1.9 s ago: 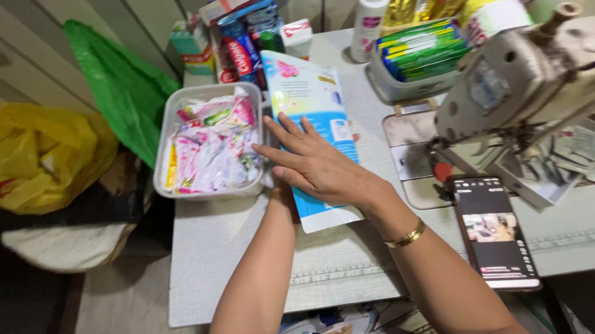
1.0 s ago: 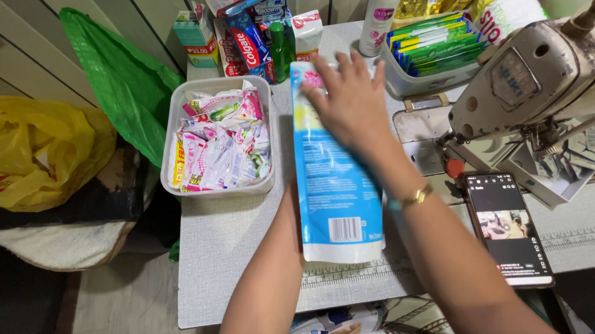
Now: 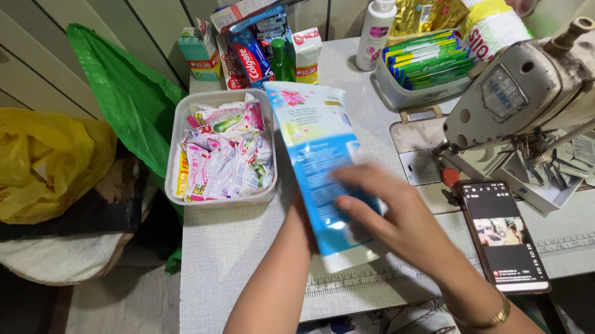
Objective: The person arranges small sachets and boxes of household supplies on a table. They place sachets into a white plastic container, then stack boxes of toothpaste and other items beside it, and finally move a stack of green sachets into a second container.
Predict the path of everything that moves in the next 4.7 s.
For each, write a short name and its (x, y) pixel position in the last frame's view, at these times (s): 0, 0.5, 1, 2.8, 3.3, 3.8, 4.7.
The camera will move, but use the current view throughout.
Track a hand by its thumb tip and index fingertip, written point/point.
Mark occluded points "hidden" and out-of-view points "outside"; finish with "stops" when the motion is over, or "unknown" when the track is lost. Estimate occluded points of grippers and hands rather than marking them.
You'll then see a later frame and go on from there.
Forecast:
blue Downy fabric softener pouch: (324, 173) (364, 127) (344, 128) hidden outside outside outside
bunch of packaged toothbrushes: (253, 13) (253, 13) (253, 13) (253, 13) (253, 13) outside (398, 26)
left hand: (337, 155)/(336, 130) (332, 125)/(321, 104) (329, 127)/(328, 119) (332, 140)/(336, 132) (334, 133)/(338, 129) (339, 136)/(342, 131) (338, 140)/(342, 135)
right hand: (332, 218)/(334, 171) (390, 132)/(379, 118) (369, 105)/(359, 117) unknown

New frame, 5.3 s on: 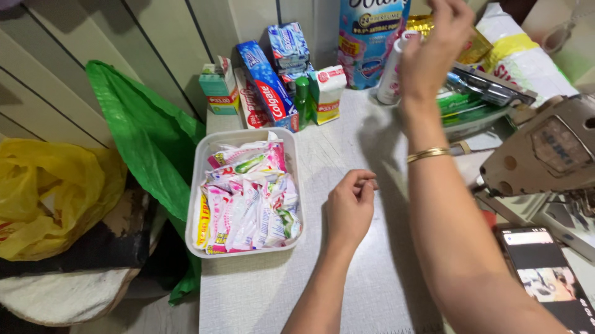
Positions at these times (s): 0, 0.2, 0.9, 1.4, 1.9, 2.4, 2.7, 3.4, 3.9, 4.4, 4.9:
dark blue Bioderm soap pack: (288, 44) (288, 44) (283, 42) (331, 102) (378, 190) (353, 176) (345, 174) (343, 175) (350, 173) (340, 177) (337, 181)
dark blue Bioderm soap pack: (296, 72) (296, 72) (296, 72) (296, 72) (296, 72) (284, 58) (286, 59) (284, 68) (289, 40) (370, 100) (393, 168)
bright blue Bioderm soap box: hidden hidden hidden hidden hidden hidden hidden hidden (303, 61) (378, 121) (396, 198)
left hand: (369, 183)/(372, 177) (369, 184)/(370, 177) (344, 179)/(342, 162) (315, 168)/(330, 145) (372, 177)/(375, 170) (353, 166)/(353, 158) (341, 164)/(343, 155) (339, 166)/(341, 155) (342, 166)/(346, 154) (317, 160)/(328, 148) (311, 160)/(323, 149)
right hand: (418, 38)/(429, 3) (338, 34)/(343, 30) (284, 59)/(301, 30) (356, 116)/(351, 87) (295, 45)/(314, 41) (272, 64)/(296, 70) (272, 64)/(293, 71) (287, 88)/(306, 37) (287, 56)/(300, 40) (386, 132)/(394, 85) (368, 178)/(389, 104)

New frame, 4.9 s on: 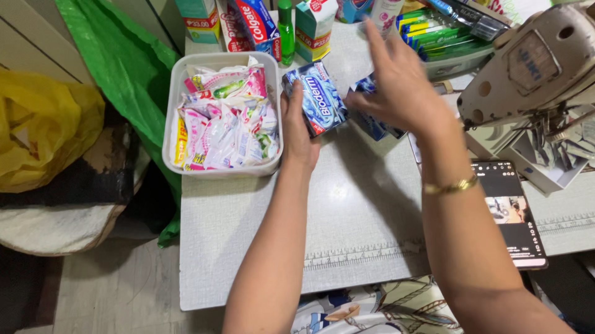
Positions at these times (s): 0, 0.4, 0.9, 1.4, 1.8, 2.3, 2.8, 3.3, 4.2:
dark blue Bioderm soap pack: (315, 98) (305, 75) (337, 125) (336, 135) (334, 108) (330, 101) (327, 95) (325, 87) (332, 90)
dark blue Bioderm soap pack: (374, 97) (402, 95) stops
bright blue Bioderm soap box: (374, 125) (388, 96) stops
left hand: (292, 85)/(304, 76) (295, 89)/(317, 73) (320, 94)/(340, 82) (317, 92)/(331, 82) (325, 91)/(317, 91) (355, 56)/(343, 22) outside outside (321, 73)/(304, 58)
right hand: (348, 102)/(371, 19) (286, 121)/(280, 82) (324, 72)/(325, 61) (311, 88)/(308, 79) (338, 71)/(334, 58) (333, 84)/(317, 88) (320, 93)/(308, 82) (322, 88)/(319, 72) (339, 70)/(332, 66)

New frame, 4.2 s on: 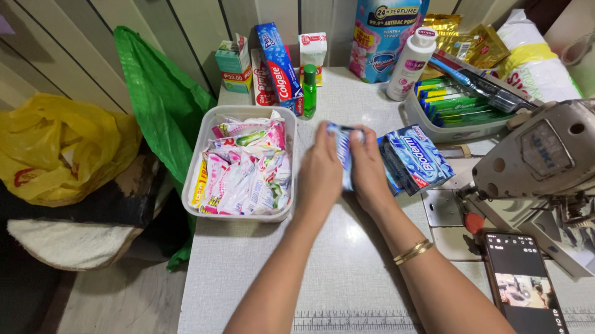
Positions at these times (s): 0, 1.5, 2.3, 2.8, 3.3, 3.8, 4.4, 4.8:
dark blue Bioderm soap pack: (344, 156) (340, 83) stops
dark blue Bioderm soap pack: (417, 158) (417, 158) (347, 152) (368, 161) (339, 153) (370, 182) (336, 142) (354, 151)
left hand: (336, 136)/(323, 119) (414, 100)/(382, 69) (383, 187)/(341, 128) (359, 90)/(341, 71) (323, 137)/(320, 128) (348, 144)/(364, 150) (327, 137)/(296, 114) (311, 134)/(345, 122)
right hand: (355, 132)/(349, 126) (333, 153)/(332, 158) (373, 124)/(329, 129) (379, 133)/(358, 106) (366, 127)/(349, 123) (418, 111)/(381, 116) (336, 155)/(341, 119) (345, 192)/(355, 115)

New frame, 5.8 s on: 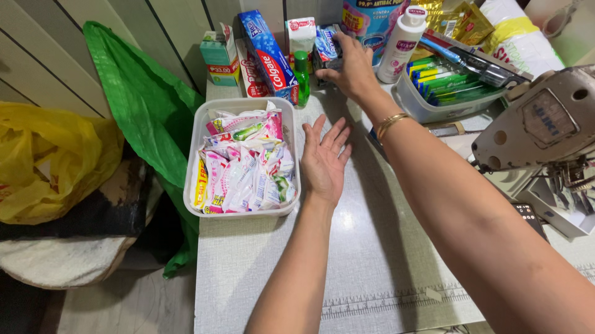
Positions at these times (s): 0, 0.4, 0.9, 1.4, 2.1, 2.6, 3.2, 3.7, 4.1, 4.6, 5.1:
dark blue Bioderm soap pack: (328, 46) (344, 53) stops
bright blue Bioderm soap box: (377, 139) (411, 147) (373, 146) (373, 153) (385, 169) (370, 155) (357, 164) (365, 149) (375, 158) (360, 172) (363, 140)
left hand: (302, 129)/(324, 116) (307, 131)/(327, 118) (322, 139)/(347, 121) (348, 154)/(358, 126) (351, 136)/(363, 138) (351, 141)/(331, 120) (313, 138)/(301, 116) (348, 137)/(327, 119) (360, 142)/(353, 126) (307, 128)/(339, 144) (333, 134)/(328, 123)
right hand: (316, 75)/(336, 30) (391, 157)/(398, 110) (310, 198)/(315, 138) (314, 186)/(311, 163) (381, 120)/(379, 105) (363, 138)/(350, 133) (346, 150)/(334, 127) (364, 136)/(355, 117) (391, 125)/(370, 111) (356, 161)/(344, 144) (375, 159)/(369, 116)

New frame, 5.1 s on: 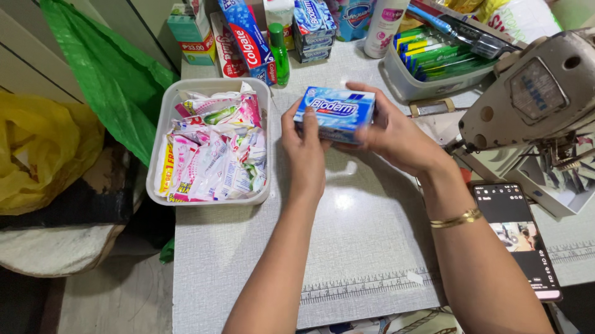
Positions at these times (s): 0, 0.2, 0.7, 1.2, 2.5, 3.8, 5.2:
bright blue Bioderm soap box: (335, 114) (331, 112) (340, 45) outside outside stops
blue Colgate toothpaste box: (247, 39) (247, 39) (247, 39) (247, 39) (237, 21) (336, 103) (357, 74)
left hand: (311, 111)/(307, 99) (301, 111)/(300, 111) (293, 122)/(302, 112) (297, 119)/(300, 107) (296, 116)/(306, 108) (318, 111)/(351, 108) (300, 118)/(322, 114)
right hand: (352, 135)/(347, 89) (336, 150)/(343, 81) (349, 75)/(360, 42) (301, 27)/outside (250, 3)/outside (338, 145)/(351, 92) outside

